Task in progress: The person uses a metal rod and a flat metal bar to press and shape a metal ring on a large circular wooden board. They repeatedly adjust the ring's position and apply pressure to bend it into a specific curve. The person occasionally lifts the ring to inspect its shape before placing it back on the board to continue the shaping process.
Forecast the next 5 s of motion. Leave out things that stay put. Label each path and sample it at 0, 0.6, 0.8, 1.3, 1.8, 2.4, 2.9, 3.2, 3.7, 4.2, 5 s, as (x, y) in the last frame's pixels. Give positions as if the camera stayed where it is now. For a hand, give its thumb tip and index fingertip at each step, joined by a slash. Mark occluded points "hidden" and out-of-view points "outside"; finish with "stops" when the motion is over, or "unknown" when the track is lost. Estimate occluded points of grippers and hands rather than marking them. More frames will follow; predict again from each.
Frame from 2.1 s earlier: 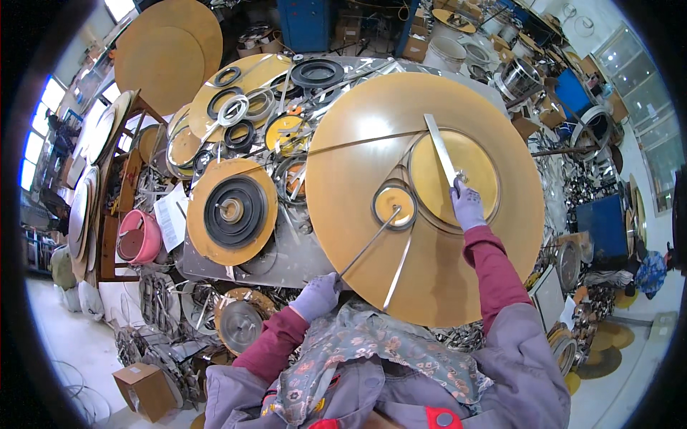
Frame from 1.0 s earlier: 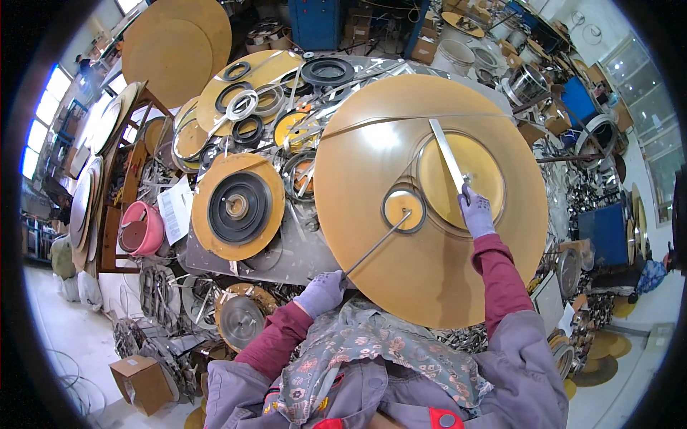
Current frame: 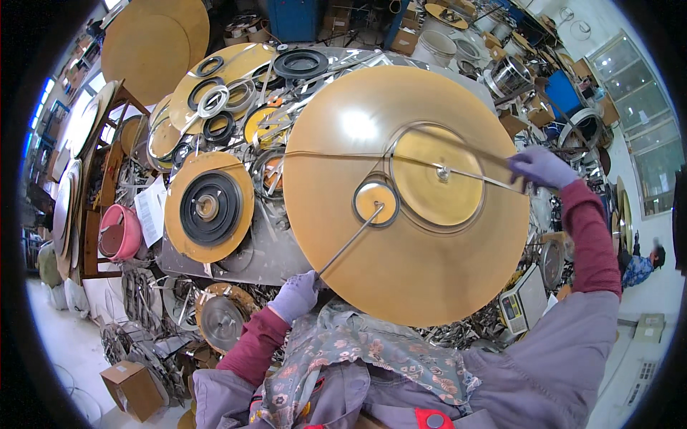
flat metal bar: (472, 149) (543, 176) (528, 147) (553, 183) (446, 192) (432, 149) (428, 149) (428, 151) stops
hooked metal rod: (350, 242) (350, 242) (346, 237) (348, 240) (340, 249) (353, 252) (352, 246) (352, 248) (354, 245) (336, 232) (358, 254)
small orange guide wheel with metal rim: (376, 203) (376, 203) (372, 197) (375, 200) (368, 211) (381, 213) (378, 208) (381, 211) (381, 208) (362, 193) (386, 217)
left hand: (319, 284)/(317, 281) (320, 283)/(317, 279) (316, 280)/(315, 275) (315, 281)/(313, 278) (308, 289)/(303, 288) (318, 292)/(313, 290) (316, 289)/(316, 285) (320, 289)/(318, 287) (319, 285)/(316, 283) (308, 275)/(306, 271) (324, 292)/(321, 287)
right hand: (515, 170)/(512, 170) (549, 173)/(556, 166) (537, 151)/(538, 147) (557, 186)/(558, 177) (495, 203)/(493, 193) (440, 188)/(444, 181) (440, 190)/(443, 182) (439, 192)/(448, 184) (437, 193)/(449, 184) (428, 193)/(440, 186) (432, 193)/(441, 188)

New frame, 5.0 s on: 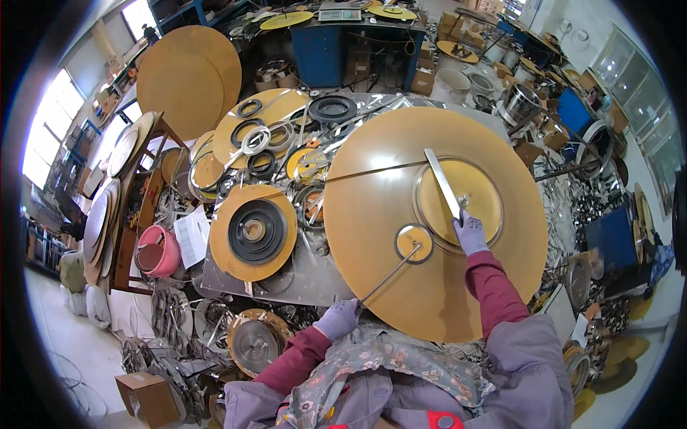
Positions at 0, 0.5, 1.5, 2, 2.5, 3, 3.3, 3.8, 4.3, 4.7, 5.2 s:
flat metal bar: (444, 184) (354, 228) (290, 277) (504, 225) (504, 212) (505, 210) (503, 200) (497, 197) (509, 214) (509, 214) hidden
hooked metal rod: (390, 276) (346, 290) (235, 299) (250, 290) (256, 303) stops
small orange guide wheel with metal rim: (414, 243) (361, 250) (313, 265) stops
left hand: (358, 312)/(356, 309) (328, 337)/(327, 334) (257, 328)/(244, 324) (278, 299)/(252, 287) (412, 228)/(402, 207) (417, 228)/(408, 208) (418, 230)/(409, 210) (417, 227)/(408, 207) (424, 212)/(413, 188) (362, 292)/(340, 274) (420, 428)/outside
right hand: (454, 220)/(462, 215) (399, 257)/(399, 238) (352, 292)/(347, 275) (500, 266)/(505, 255) (510, 254)/(510, 245) (510, 252)/(506, 246) (513, 243)/(513, 232) (509, 242)/(512, 231) (496, 217)/(502, 212) (456, 205)/(456, 190) (392, 344)/(377, 348)

